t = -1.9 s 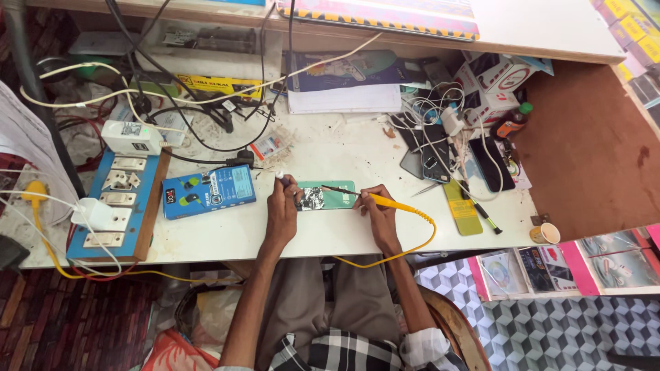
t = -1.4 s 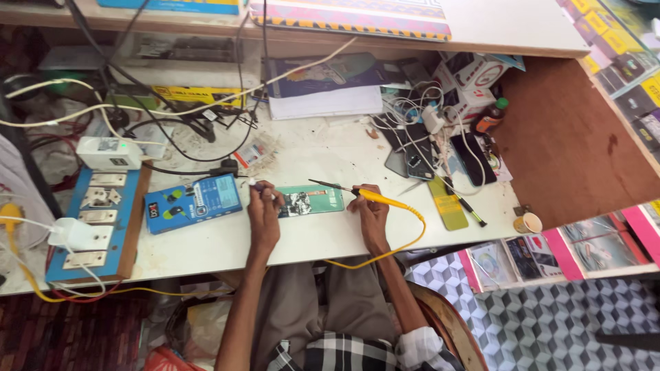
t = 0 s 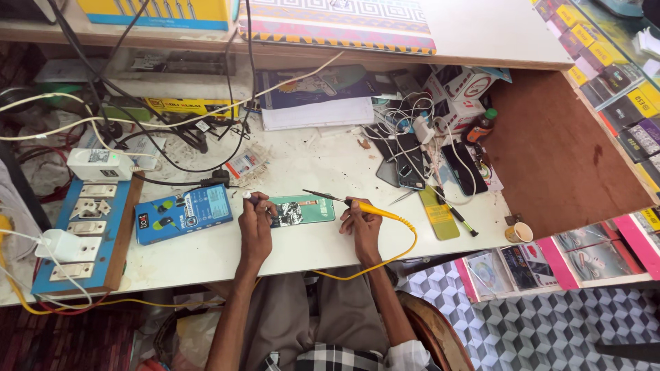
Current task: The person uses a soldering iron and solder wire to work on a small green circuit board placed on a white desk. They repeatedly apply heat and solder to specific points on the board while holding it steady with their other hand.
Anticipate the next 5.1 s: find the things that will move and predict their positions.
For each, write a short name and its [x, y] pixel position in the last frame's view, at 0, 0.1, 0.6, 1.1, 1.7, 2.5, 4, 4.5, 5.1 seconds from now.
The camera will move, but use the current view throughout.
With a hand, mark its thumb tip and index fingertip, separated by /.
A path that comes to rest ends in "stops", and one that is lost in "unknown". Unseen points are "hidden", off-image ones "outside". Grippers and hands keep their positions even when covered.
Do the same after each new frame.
yellow soldering iron: [365, 207] [366, 207] [370, 207] [364, 203] [371, 208] [368, 208] [355, 209] [350, 210] [355, 209]
left hand: [262, 199]/[268, 200] [262, 199]/[268, 200] [265, 201]/[270, 201] [264, 200]/[267, 196] [263, 204]/[248, 186] [264, 204]/[248, 191] [258, 201]/[244, 188] stops
right hand: [354, 203]/[347, 201] [357, 202]/[348, 201] [361, 201]/[353, 200] [354, 204]/[354, 194] [363, 200]/[351, 205] [360, 201]/[355, 203] [343, 205]/[343, 208] [338, 207]/[336, 206] [345, 204]/[344, 208]

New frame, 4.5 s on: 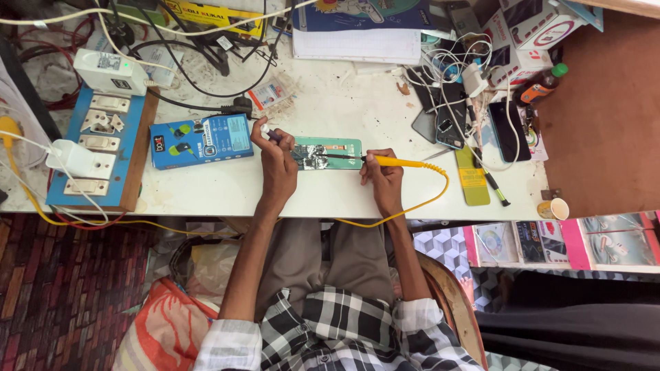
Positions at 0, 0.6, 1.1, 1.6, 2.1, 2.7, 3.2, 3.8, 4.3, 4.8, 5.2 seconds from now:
small dark solder tube with white end: [273, 134] [271, 135] [270, 136] [270, 136] [270, 136] [272, 138] [272, 136] [272, 138] [272, 136] [271, 137] [289, 142]
left hand: [285, 138]/[270, 120] [282, 142]/[270, 121] [281, 143]/[269, 121] [281, 145]/[268, 121] [281, 146]/[268, 122] [284, 144]/[270, 122] [283, 146]/[270, 122] [283, 142]/[268, 122] [283, 144]/[270, 122] [282, 145]/[269, 122] [294, 153]/[287, 127]
right hand: [370, 155]/[367, 154] [378, 154]/[376, 157] [378, 155]/[376, 158] [383, 152]/[381, 158] [383, 152]/[381, 158] [381, 152]/[378, 159] [382, 152]/[379, 159] [384, 152]/[380, 157] [383, 152]/[380, 159] stops

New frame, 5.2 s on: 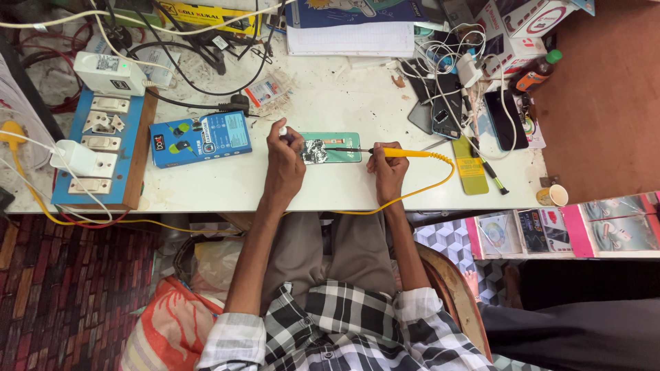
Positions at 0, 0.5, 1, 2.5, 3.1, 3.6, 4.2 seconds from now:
small dark solder tube with white end: [287, 136] [282, 136] [261, 139] [265, 132] stops
left hand: [292, 146]/[284, 120] [290, 146]/[278, 119] [273, 134]/[260, 119] [277, 134]/[262, 117] stops

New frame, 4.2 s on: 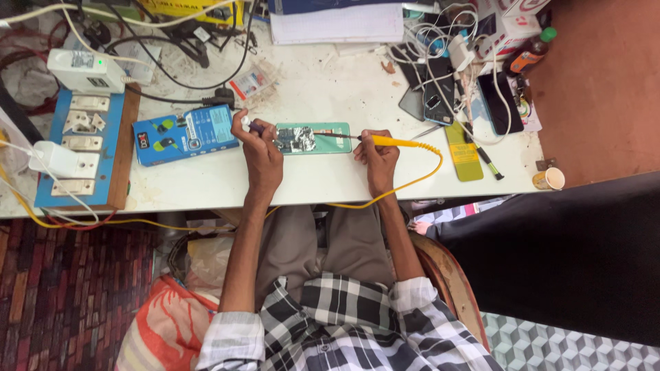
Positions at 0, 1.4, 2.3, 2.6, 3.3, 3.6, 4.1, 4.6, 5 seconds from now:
left hand: [267, 130]/[251, 111] [269, 133]/[250, 115] [271, 128]/[251, 112] [269, 128]/[254, 113] [269, 128]/[254, 113] [270, 128]/[256, 114] [266, 128]/[248, 115] [278, 133]/[262, 119] [280, 130]/[263, 116]

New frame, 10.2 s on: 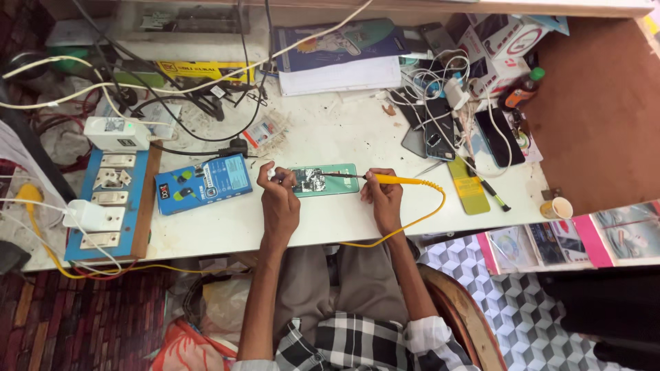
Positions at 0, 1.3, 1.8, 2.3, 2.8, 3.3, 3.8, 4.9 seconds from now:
yellow soldering iron: [382, 178] [403, 179] [398, 177] [381, 179] [380, 183] [379, 182] [379, 182] [375, 176]
small dark solder tube with white end: [277, 176] [292, 181] [293, 183] [264, 182] [263, 178] [260, 176] [256, 175] [264, 176]
left hand: [286, 178]/[274, 163] [303, 179]/[292, 168] [301, 178]/[295, 176] [263, 178]/[273, 177] [270, 175]/[276, 177] [272, 175]/[256, 163] [266, 172]/[254, 163] [281, 176]/[262, 163]
right hand: [370, 173]/[369, 172] [399, 175]/[394, 167] [396, 173]/[385, 170] [374, 176]/[368, 176] [371, 181]/[367, 182] [369, 178]/[366, 180] [368, 179]/[366, 179] [368, 174]/[362, 170]

